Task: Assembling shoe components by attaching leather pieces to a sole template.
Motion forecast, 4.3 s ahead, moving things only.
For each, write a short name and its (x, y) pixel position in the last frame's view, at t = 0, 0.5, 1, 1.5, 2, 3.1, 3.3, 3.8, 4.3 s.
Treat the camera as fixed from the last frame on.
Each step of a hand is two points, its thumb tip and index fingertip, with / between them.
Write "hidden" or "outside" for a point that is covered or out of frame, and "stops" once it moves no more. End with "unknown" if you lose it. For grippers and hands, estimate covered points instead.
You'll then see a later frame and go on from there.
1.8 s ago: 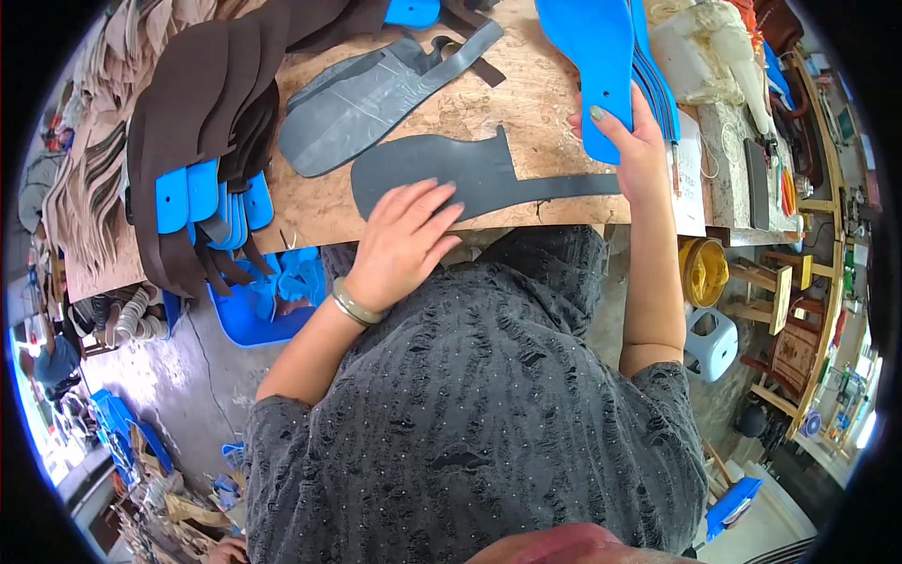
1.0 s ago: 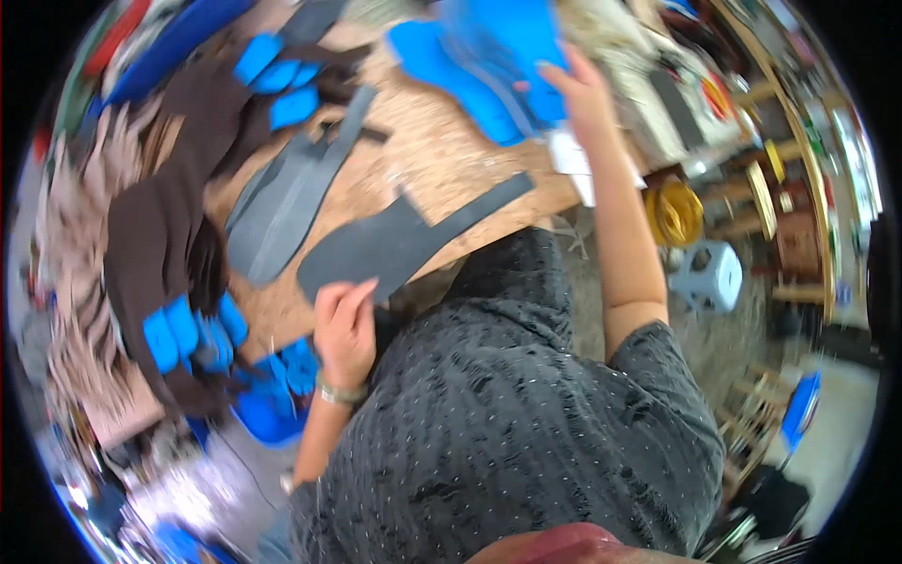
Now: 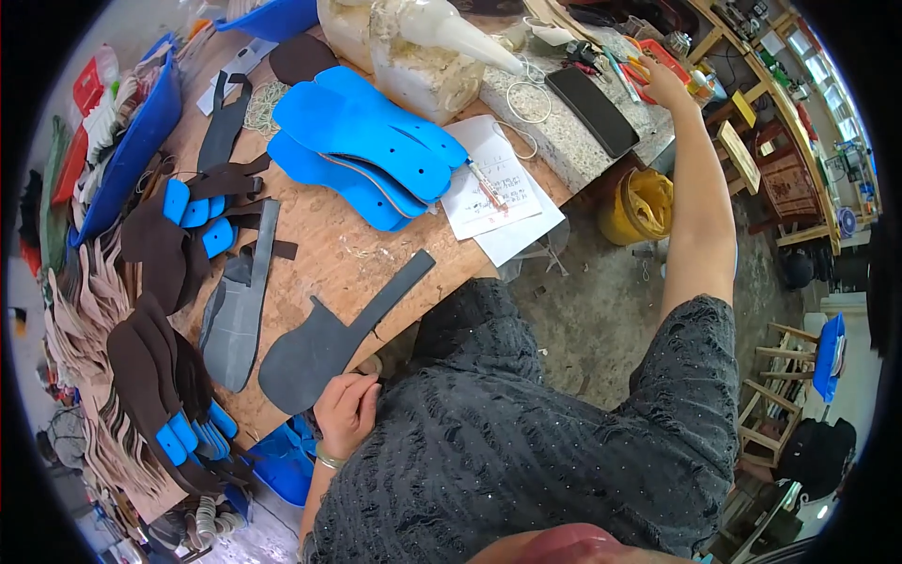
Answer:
scissors with orange and yellow handles: (634, 69) (691, 98) (347, 391) (389, 334) (383, 340) (376, 326) (353, 363) (379, 387) (457, 323)
left hand: (374, 386)/(370, 380) (290, 413)/(285, 405) (307, 410)/(289, 393) (310, 407)/(294, 390) (308, 407)/(294, 390) (309, 409)/(294, 390) (309, 408)/(294, 391) (319, 413)/(301, 393) (310, 414)/(303, 396)
right hand: (648, 81)/(635, 53) (682, 108)/(680, 92) (371, 412)/(350, 381) (391, 367)/(380, 334) (395, 381)/(382, 343) (379, 362)/(377, 330) (369, 377)/(363, 349) (394, 397)/(386, 379) (460, 350)/(449, 333)

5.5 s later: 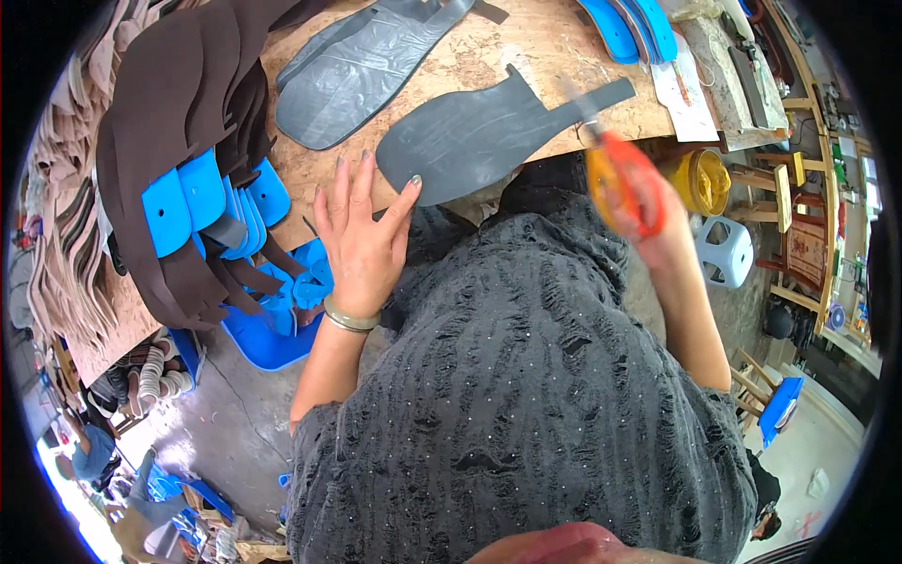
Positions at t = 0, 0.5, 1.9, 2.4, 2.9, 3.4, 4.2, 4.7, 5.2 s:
blue insole with reddish-brown underside: (654, 20) (654, 20) (654, 20) (654, 20) outside (504, 11) (467, 135) (468, 132) (498, 126)
scissors with orange and yellow handles: (606, 152) (544, 175) (488, 1) stops
dark gray leather piece with strap: (476, 138) (477, 138) (450, 149) (462, 149) (467, 134) (461, 139) (466, 141) (464, 141) (499, 149)
left hand: (401, 213)/(418, 184) (402, 213)/(416, 184) (401, 223)/(399, 185) (386, 230)/(388, 191) (394, 190)/(362, 152) (404, 202)/(341, 151) (411, 207)/(365, 157) (417, 206)/(340, 147) (472, 182)/(468, 114)
right hand: (613, 172)/(594, 151) (583, 169)/(562, 158) (463, 180)/(431, 110) (637, 12)/outside (668, 8)/(665, 1) (580, 82)/(537, 42) (544, 136)/(508, 104) (544, 137)/(507, 105) (566, 113)/(545, 60)

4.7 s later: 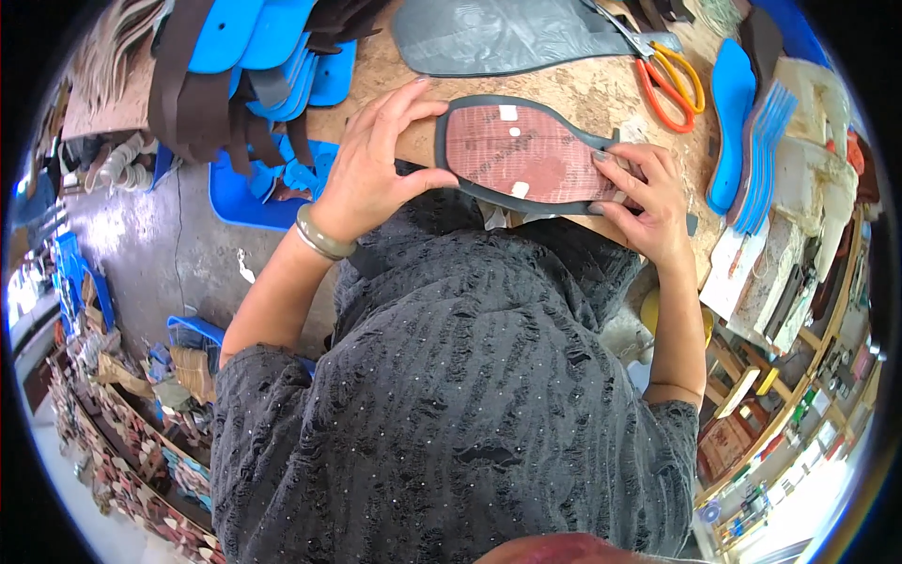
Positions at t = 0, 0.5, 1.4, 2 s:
blue insole with reddish-brown underside: (547, 158) (576, 172) (568, 165) (539, 162)
dark gray leather piece with strap: (536, 161) (558, 190) (549, 184) (520, 171)
left hand: (453, 184)/(429, 84) (516, 199)/(561, 144) (522, 189)/(557, 137) (417, 97)/(453, 63)
right hand: (601, 208)/(596, 161) (634, 205)/(656, 152) (629, 195)/(632, 162) (646, 215)/(670, 181)

